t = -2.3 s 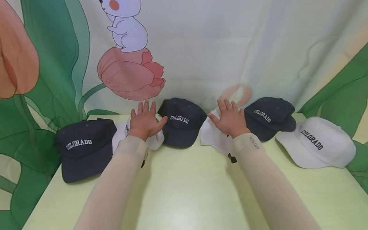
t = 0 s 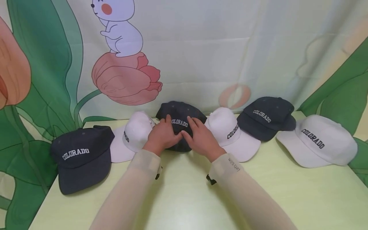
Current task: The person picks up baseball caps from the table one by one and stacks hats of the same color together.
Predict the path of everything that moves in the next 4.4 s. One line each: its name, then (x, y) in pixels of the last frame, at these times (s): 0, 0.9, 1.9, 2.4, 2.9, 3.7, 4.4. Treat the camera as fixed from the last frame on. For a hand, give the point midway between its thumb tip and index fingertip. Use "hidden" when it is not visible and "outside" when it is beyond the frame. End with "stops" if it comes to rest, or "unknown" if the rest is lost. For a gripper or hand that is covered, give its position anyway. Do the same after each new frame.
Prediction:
left hand: (172, 123) (170, 125) (165, 127) (165, 126) (165, 127) (162, 122) (167, 124)
right hand: (181, 123) (185, 129) (183, 131) (183, 132) (187, 125) (190, 115) (193, 116)

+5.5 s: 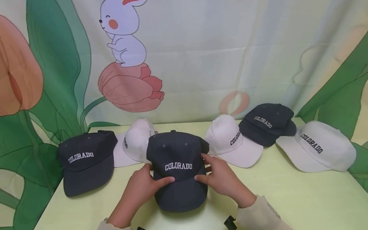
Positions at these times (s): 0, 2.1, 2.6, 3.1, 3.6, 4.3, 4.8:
navy COLORADO baseball cap: (179, 169) (165, 206) (165, 206) (165, 206) (160, 208) stops
right hand: (192, 159) (184, 208) (185, 207) (184, 203) (164, 180) (142, 168) (132, 165)

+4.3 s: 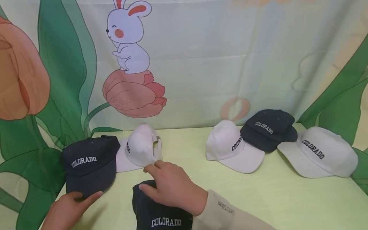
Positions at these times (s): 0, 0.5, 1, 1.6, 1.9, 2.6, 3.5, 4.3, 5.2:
left hand: (98, 190) (90, 180) (86, 178) (81, 176) (82, 174) (86, 170) (87, 166) (89, 166) (84, 168)
right hand: (144, 172) (135, 169) (132, 161) (128, 157) (127, 154) (119, 155) (117, 162) (111, 164) (116, 158)

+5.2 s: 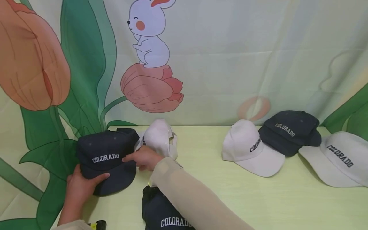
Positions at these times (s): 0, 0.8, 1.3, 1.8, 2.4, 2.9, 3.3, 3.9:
navy COLORADO baseball cap: (107, 160) (107, 151) (116, 143) (126, 146) (137, 154) (146, 167) (157, 176) (164, 186)
left hand: (101, 161) (100, 156) (109, 150) (119, 153) (128, 158) (135, 167) (144, 176) (150, 186)
right hand: (131, 152) (134, 147) (144, 139) (155, 139) (165, 148) (175, 160) (183, 171) (190, 183)

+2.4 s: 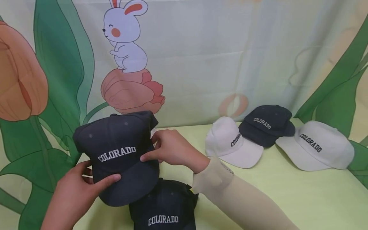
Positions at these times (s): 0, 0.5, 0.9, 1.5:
navy COLORADO baseball cap: (119, 157) (128, 168) (140, 177) (147, 185)
left hand: (111, 161) (118, 170) (128, 178) (134, 187)
right hand: (147, 148) (156, 159) (165, 169) (172, 180)

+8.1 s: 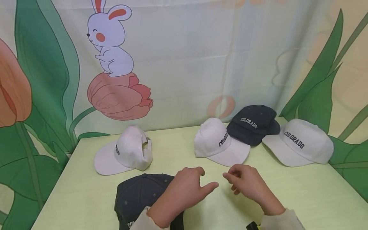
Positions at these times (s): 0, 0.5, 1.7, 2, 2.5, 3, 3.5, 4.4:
left hand: (203, 173) (211, 169) (218, 153) (218, 150) (219, 146) (220, 144) (221, 141) (227, 135)
right hand: (217, 170) (221, 164) (233, 155) (234, 154) (236, 152) (240, 150) (242, 148) (243, 145)

